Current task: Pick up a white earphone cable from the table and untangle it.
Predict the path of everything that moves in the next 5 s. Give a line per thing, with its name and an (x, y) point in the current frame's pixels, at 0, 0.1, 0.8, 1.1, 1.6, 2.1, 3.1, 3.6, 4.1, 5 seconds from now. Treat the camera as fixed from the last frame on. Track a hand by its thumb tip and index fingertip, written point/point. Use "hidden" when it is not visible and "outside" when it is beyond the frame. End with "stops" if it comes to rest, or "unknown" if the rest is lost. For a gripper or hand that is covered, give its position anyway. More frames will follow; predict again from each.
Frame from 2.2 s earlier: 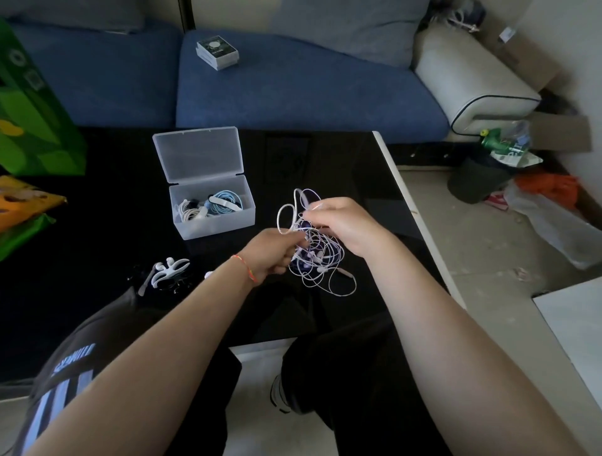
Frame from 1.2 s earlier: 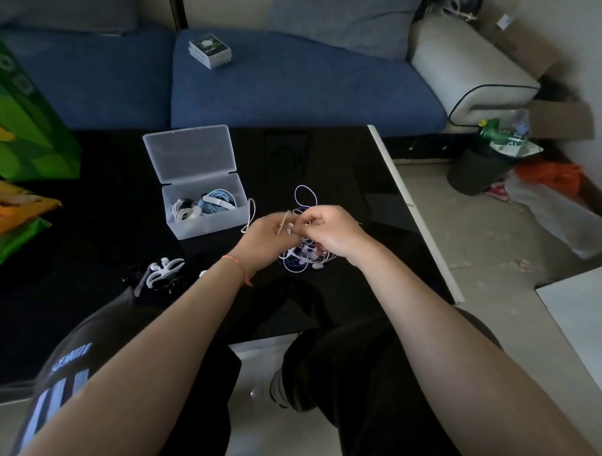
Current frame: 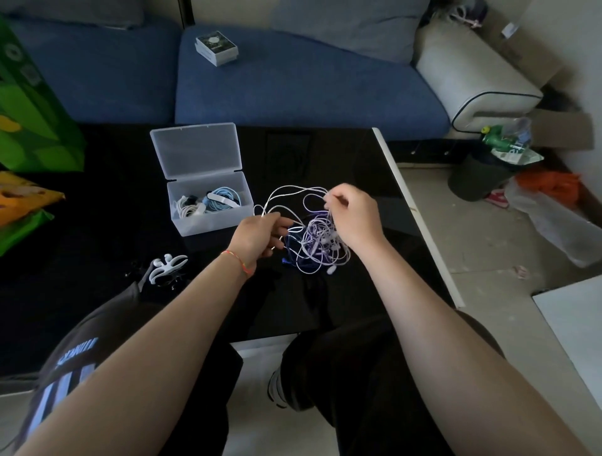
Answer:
white earphone cable: (299, 212) (300, 210) (305, 229) (305, 230) (295, 199) (282, 250) (258, 230) (247, 240) (242, 230) (257, 213)
left hand: (279, 215)/(293, 226) (279, 217)/(294, 227) (302, 232)/(304, 244) (302, 231)/(308, 240) (281, 220)/(279, 216) (238, 244)/(241, 262) (251, 224)/(262, 219) (223, 197)/(233, 189) (232, 210)/(243, 207) (225, 193)/(229, 200)
right hand: (331, 195)/(326, 201) (334, 193)/(328, 199) (344, 209)/(339, 216) (358, 209)/(353, 210) (340, 187)/(337, 193) (332, 196)/(330, 206) (254, 192)/(249, 191) (233, 226)/(229, 233) (240, 221)/(238, 225) (279, 223)/(270, 228)

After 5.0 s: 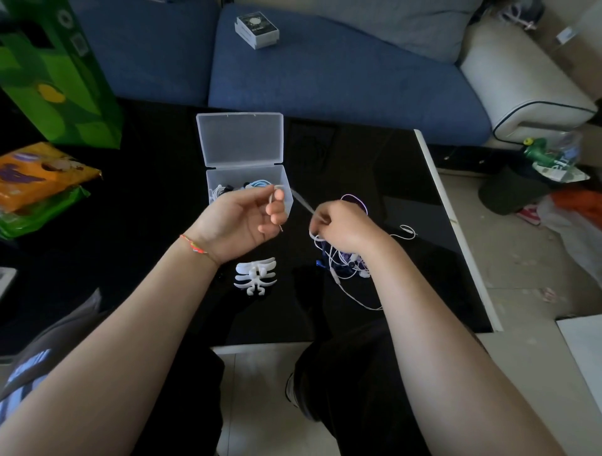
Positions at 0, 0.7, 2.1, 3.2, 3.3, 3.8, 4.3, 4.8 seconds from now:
white earphone cable: (306, 214) (293, 241) (283, 221) (294, 211) (290, 201) (292, 237) (292, 219) (279, 217)
left hand: (277, 191)/(284, 200) (290, 214)/(310, 222) (275, 194)/(289, 184) (271, 183)/(279, 183) (247, 175)/(253, 173) (286, 209)/(295, 214) (287, 195)/(305, 190) (276, 194)/(290, 187)
right hand: (323, 226)/(314, 231) (301, 210)/(289, 210) (298, 238)/(279, 224) (305, 221)/(297, 226) (320, 230)/(310, 238) (307, 216)/(298, 191) (300, 220)/(295, 231) (287, 234)/(283, 243)

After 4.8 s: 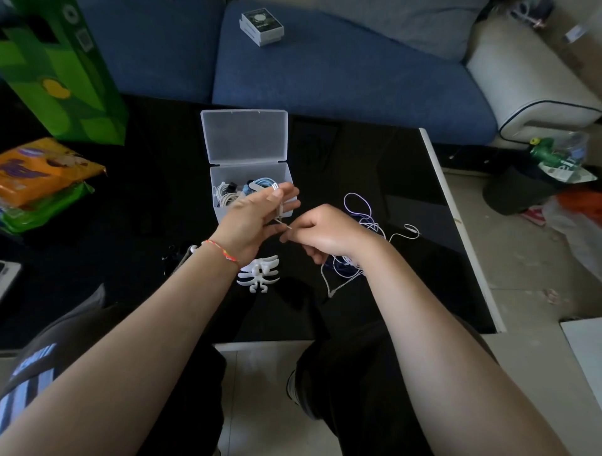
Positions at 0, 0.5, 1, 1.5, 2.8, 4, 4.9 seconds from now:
white earphone cable: (282, 214) (300, 218) (288, 198) (283, 241) (292, 228) (279, 209) (289, 228)
left hand: (280, 191)/(294, 185) (299, 210)/(310, 226) (265, 204)/(265, 209) (277, 217)/(271, 225) (292, 216)/(301, 219) (265, 202)/(259, 212) (291, 217)/(302, 229)
right hand: (290, 232)/(286, 241) (309, 199)/(310, 202) (320, 199)/(313, 196) (332, 211)/(322, 198) (301, 242)/(298, 243) (321, 193)/(324, 212) (291, 227)/(293, 234)

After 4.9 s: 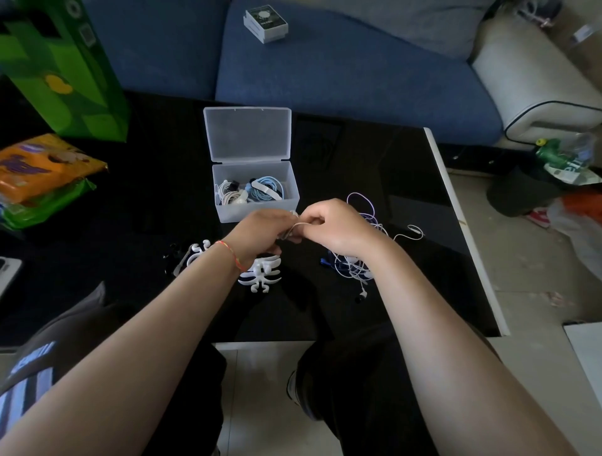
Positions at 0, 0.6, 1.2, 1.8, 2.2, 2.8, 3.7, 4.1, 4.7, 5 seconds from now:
white earphone cable: (292, 228) (297, 224) (297, 222) (301, 214) (292, 204) (284, 202) (297, 223) (298, 206) (289, 201) (285, 195)
left hand: (294, 217)/(305, 229) (301, 205)/(306, 220) (300, 213)/(318, 211) (305, 225)/(309, 226) (286, 187)/(300, 191) (286, 194)/(299, 194) (262, 220)/(265, 230) (297, 207)/(286, 219) (296, 209)/(288, 222) (287, 202)/(273, 216)
right hand: (294, 227)/(295, 233) (307, 202)/(300, 207) (312, 199)/(301, 202) (312, 201)/(303, 202) (307, 197)/(294, 196) (293, 233)/(289, 242) (342, 232)/(335, 234) (321, 218)/(309, 210) (308, 219)/(304, 219) (313, 215)/(303, 213)

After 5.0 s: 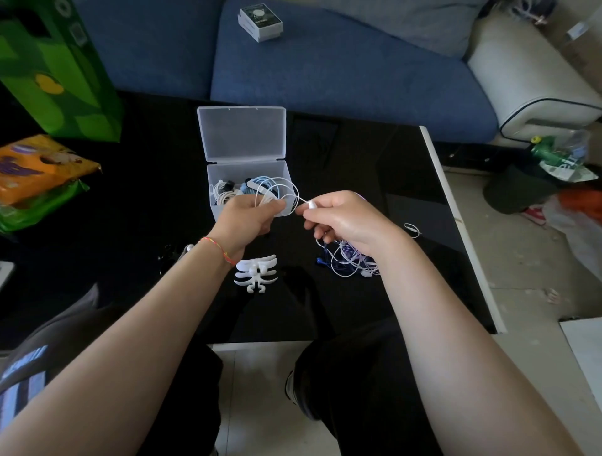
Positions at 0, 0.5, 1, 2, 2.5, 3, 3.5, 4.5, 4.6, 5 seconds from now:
white earphone cable: (280, 195) (296, 206) (292, 228) (284, 228) (287, 227) (297, 204) (278, 186) (282, 196) (283, 195) (288, 197)
left hand: (282, 202)/(268, 216) (280, 202)/(284, 215) (288, 200)/(282, 215) (283, 223)/(286, 238) (289, 223)/(302, 236) (293, 191)/(304, 196) (269, 174)/(286, 164) (273, 179)/(283, 183) (272, 179)/(282, 181) (278, 186)/(290, 190)
right hand: (308, 214)/(298, 213) (349, 199)/(343, 197) (304, 230)/(291, 223) (307, 225)/(294, 221) (308, 200)/(303, 202) (312, 195)/(302, 197) (290, 226)/(282, 218) (302, 199)/(292, 199) (299, 201)/(285, 201) (293, 199)/(286, 203)

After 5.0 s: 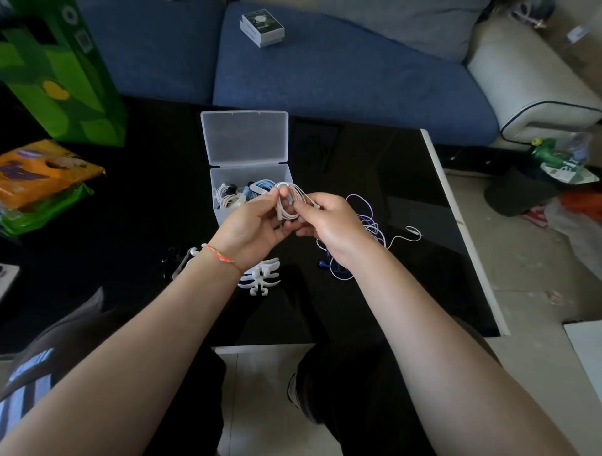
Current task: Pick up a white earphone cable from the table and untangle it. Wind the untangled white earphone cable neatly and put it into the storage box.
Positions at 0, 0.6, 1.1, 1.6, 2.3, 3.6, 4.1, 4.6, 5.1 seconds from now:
white earphone cable: (291, 200) (296, 205) (296, 206) (297, 222) (293, 220) (310, 205) (309, 212) stops
white plastic cable clip: (263, 266) (263, 266) (263, 266) (263, 266) (263, 266) (297, 236) (284, 229) (293, 228) (287, 224)
left hand: (281, 190)/(292, 193) (283, 204)/(297, 209) (286, 208)/(300, 212) (281, 209)/(292, 226) (277, 204)/(293, 230) (302, 235)/(299, 225) (297, 234)/(290, 222) (299, 230)/(292, 219) (292, 215)/(287, 212)
right hand: (296, 202)/(289, 206) (304, 194)/(298, 194) (304, 197)/(298, 194) (295, 208)/(286, 207) (293, 203)/(286, 204) (318, 197)/(310, 194) (317, 198)/(308, 196) (316, 196)/(308, 194) (309, 199)/(302, 197)

